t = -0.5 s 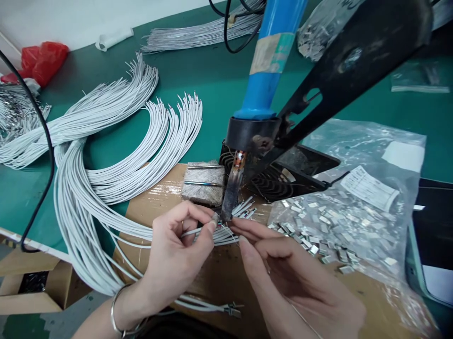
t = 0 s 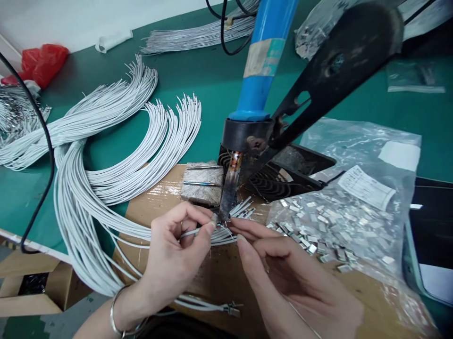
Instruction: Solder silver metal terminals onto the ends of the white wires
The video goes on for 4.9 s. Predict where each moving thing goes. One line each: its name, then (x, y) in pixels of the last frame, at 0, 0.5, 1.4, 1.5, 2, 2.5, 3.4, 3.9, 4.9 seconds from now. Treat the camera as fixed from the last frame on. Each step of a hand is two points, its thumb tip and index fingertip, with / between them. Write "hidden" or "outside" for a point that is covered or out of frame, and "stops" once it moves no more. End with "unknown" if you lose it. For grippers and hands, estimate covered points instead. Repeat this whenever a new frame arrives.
white wire with silver terminal: (190, 233) (190, 232) (191, 232) (192, 232) (192, 233) (191, 233) (189, 237) (187, 271) (198, 284)
thin solder wire: (296, 311) (296, 310) (293, 308) (292, 309) (291, 308) (289, 307) (295, 314) (310, 331) outside
left hand: (216, 223)/(211, 231) (217, 224)/(211, 230) (220, 226)/(212, 232) (218, 225)/(212, 232) (217, 224)/(211, 232) (217, 225)/(212, 234) (215, 229)/(210, 237) (212, 262)/(207, 273) (162, 244)/(169, 242)
right hand: (239, 237)/(242, 262) (239, 235)/(239, 260) (237, 237)/(241, 259) (237, 237)/(240, 258) (236, 236)/(239, 257) (236, 237)/(238, 254) (246, 238)/(249, 250) (389, 305)/(314, 257) (273, 260)/(269, 256)

